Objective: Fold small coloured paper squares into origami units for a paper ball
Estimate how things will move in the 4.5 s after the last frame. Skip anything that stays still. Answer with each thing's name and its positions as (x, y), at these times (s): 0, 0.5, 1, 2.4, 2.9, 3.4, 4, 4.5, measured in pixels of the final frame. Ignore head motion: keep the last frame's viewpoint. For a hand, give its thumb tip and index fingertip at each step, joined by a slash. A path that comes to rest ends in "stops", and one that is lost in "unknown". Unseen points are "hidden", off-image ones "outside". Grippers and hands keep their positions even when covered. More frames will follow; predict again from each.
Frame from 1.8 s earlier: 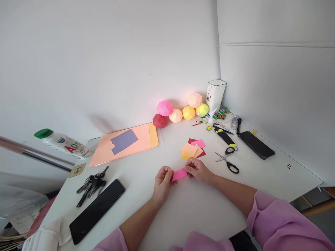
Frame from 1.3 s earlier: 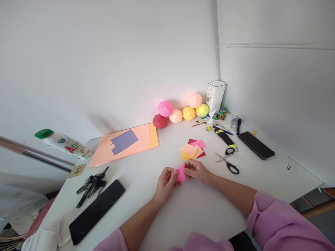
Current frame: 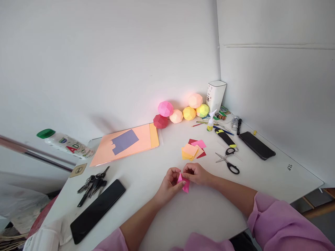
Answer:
small pink origami paper: (184, 183) (181, 178) (180, 175) stops
left hand: (185, 180)/(180, 173) (181, 175)/(174, 170) (182, 178)/(181, 167) (182, 177)/(182, 185) (182, 177)/(182, 185) (181, 175)/(180, 171) stops
right hand: (181, 176)/(185, 177) (183, 175)/(186, 178) (183, 173)/(184, 176) (183, 173)/(183, 173) (183, 173)/(184, 174) (184, 171)/(186, 173) (181, 175)/(179, 173) (182, 173)/(180, 173)

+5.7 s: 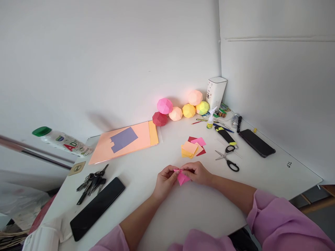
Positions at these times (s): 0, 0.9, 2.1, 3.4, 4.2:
left hand: (179, 170)/(179, 172) (179, 170)/(177, 174) (177, 170)/(177, 173) (178, 173)/(176, 177) (171, 165)/(173, 168)
right hand: (182, 172)/(179, 173) (182, 172)/(179, 173) (182, 172)/(180, 173) (187, 172)/(188, 174) (185, 167)/(185, 168)

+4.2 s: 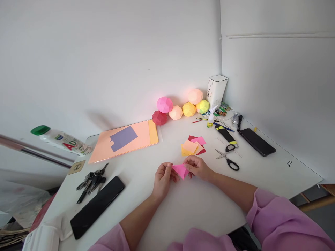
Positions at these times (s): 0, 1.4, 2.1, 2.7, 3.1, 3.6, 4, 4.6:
left hand: (171, 164)/(173, 167) (178, 171)/(176, 165) (180, 172)/(179, 164) (180, 171)/(179, 164) (180, 171)/(179, 165) (179, 170)/(178, 164) (180, 171)/(182, 171) (180, 170)/(181, 174)
right hand: (185, 166)/(185, 167) (183, 170)/(180, 167) (182, 170)/(180, 169) (182, 170)/(180, 169) (182, 170)/(180, 170) (181, 174)/(178, 171) (182, 171)/(180, 171) (181, 170)/(181, 172)

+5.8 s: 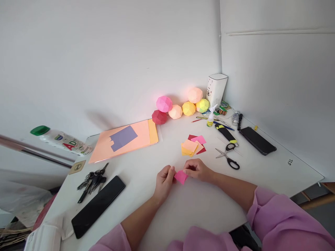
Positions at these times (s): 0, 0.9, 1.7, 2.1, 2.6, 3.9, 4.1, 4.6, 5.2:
small pink origami paper: (181, 177) (179, 164) (179, 170) stops
left hand: (174, 167)/(173, 178) (176, 167)/(177, 171) (180, 170)/(178, 164) (180, 170)/(178, 165) (180, 169)/(182, 171) (180, 170)/(182, 173) (180, 170)/(180, 174) (180, 171)/(176, 178) (180, 173)/(177, 180)
right hand: (185, 172)/(187, 174) (183, 167)/(181, 162) (183, 170)/(179, 168) (182, 172)/(179, 171) (182, 170)/(181, 173) (182, 172)/(185, 173) (182, 171)/(185, 173) stops

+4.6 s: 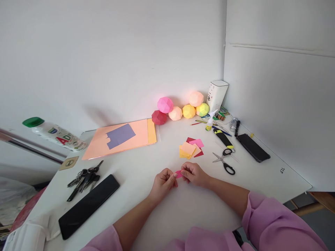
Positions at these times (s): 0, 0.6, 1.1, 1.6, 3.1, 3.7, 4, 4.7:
left hand: (177, 173)/(172, 180) (177, 175)/(173, 183) (175, 175)/(182, 181) (175, 171)/(179, 181) (175, 170)/(176, 177) (175, 169)/(178, 174) stops
right hand: (180, 171)/(184, 174) (181, 172)/(184, 175) (184, 173)/(183, 175) (183, 176)/(180, 181) (180, 179)/(179, 179) (182, 174)/(184, 177) (182, 172)/(184, 175) (179, 174)/(180, 174)

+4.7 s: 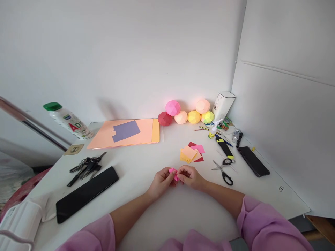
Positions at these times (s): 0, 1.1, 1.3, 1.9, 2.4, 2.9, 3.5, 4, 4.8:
left hand: (177, 171)/(177, 176) (177, 170)/(174, 178) (177, 170)/(174, 177) (176, 172)/(176, 179) (177, 174)/(180, 178) (177, 173)/(179, 172) (179, 176)/(179, 170) (178, 178)/(184, 171) (179, 177)/(179, 165)
right hand: (178, 177)/(179, 177) (179, 179)/(173, 179) (179, 180)/(172, 179) (181, 179)/(175, 181) (181, 181)/(176, 184) (180, 180)/(176, 183) (180, 178)/(177, 181) (179, 175)/(180, 177) (178, 174)/(181, 175)

